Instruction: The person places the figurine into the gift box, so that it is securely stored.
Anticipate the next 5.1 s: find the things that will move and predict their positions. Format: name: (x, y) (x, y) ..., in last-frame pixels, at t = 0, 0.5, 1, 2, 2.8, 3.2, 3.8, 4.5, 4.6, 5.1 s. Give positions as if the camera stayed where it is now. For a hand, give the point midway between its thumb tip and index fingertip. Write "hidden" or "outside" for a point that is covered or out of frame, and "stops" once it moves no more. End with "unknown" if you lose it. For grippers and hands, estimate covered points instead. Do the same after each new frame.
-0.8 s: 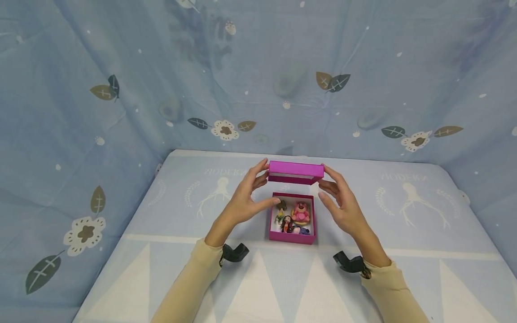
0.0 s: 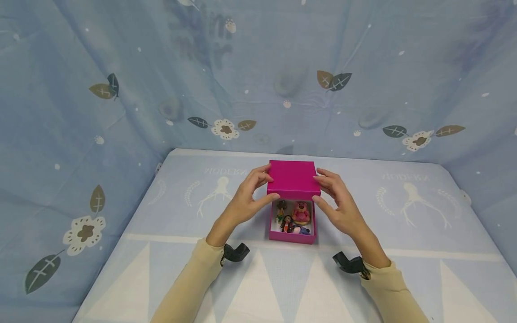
magenta gift box lid: (292, 179) (292, 179) (292, 179) (293, 187) (292, 193) (291, 194) (291, 196) (291, 202) (291, 203) (293, 208)
left hand: (273, 190) (275, 193) (275, 193) (275, 191) (277, 197) (276, 198) (272, 195) (275, 202) (275, 203) (276, 207)
right hand: (312, 190) (307, 194) (309, 192) (308, 197) (306, 203) (308, 200) (307, 200) (306, 207) (306, 209) (308, 211)

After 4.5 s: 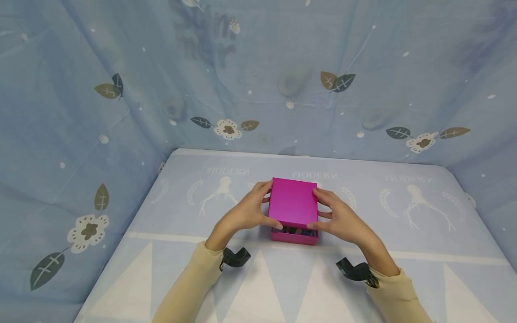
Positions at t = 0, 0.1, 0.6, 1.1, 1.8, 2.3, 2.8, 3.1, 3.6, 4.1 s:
magenta gift box lid: (293, 203) (293, 204) (295, 208) (298, 212) (297, 213) stops
left hand: (277, 202) (277, 203) (278, 208) (282, 210) (281, 211) (281, 212) stops
right hand: (308, 208) (308, 210) (310, 212) (313, 215) (312, 219) (310, 220) stops

